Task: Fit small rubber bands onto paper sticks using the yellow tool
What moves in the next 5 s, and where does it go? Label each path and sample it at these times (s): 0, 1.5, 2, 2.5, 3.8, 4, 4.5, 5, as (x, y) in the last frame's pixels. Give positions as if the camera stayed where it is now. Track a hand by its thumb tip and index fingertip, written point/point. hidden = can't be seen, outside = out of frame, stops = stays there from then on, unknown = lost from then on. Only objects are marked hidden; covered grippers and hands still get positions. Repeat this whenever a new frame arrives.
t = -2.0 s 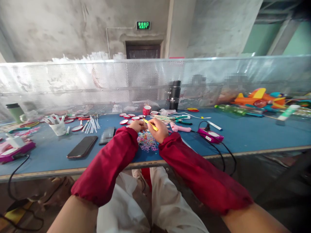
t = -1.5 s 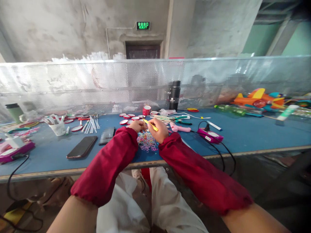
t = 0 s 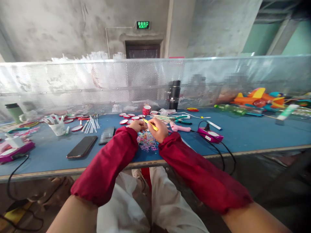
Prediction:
yellow hook tool: (151, 125) (154, 133) (138, 145) (138, 151) (150, 120) stops
thin paper stick: (143, 122) (140, 120) (129, 111) hidden (142, 119) stops
left hand: (148, 129)/(147, 129) (146, 124)/(144, 125) (134, 110)/(134, 111) unknown
right hand: (149, 123)/(149, 124) (146, 132)/(148, 132) (128, 155)/(133, 145) (126, 162)/(131, 153) (149, 119)/(150, 120) stops

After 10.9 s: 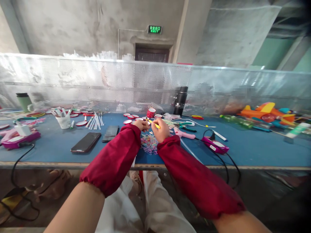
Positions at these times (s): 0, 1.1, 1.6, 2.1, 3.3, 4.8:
right hand: (153, 123)/(153, 124) (153, 123)/(153, 124) (153, 123)/(153, 124) (153, 123)/(153, 124) (153, 130)/(153, 126) (157, 120)/(156, 118)

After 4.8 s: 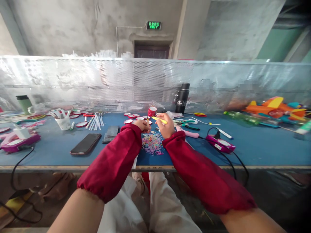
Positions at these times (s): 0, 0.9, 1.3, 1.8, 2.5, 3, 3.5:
right hand: (158, 119)/(156, 118) (155, 121)/(156, 123) stops

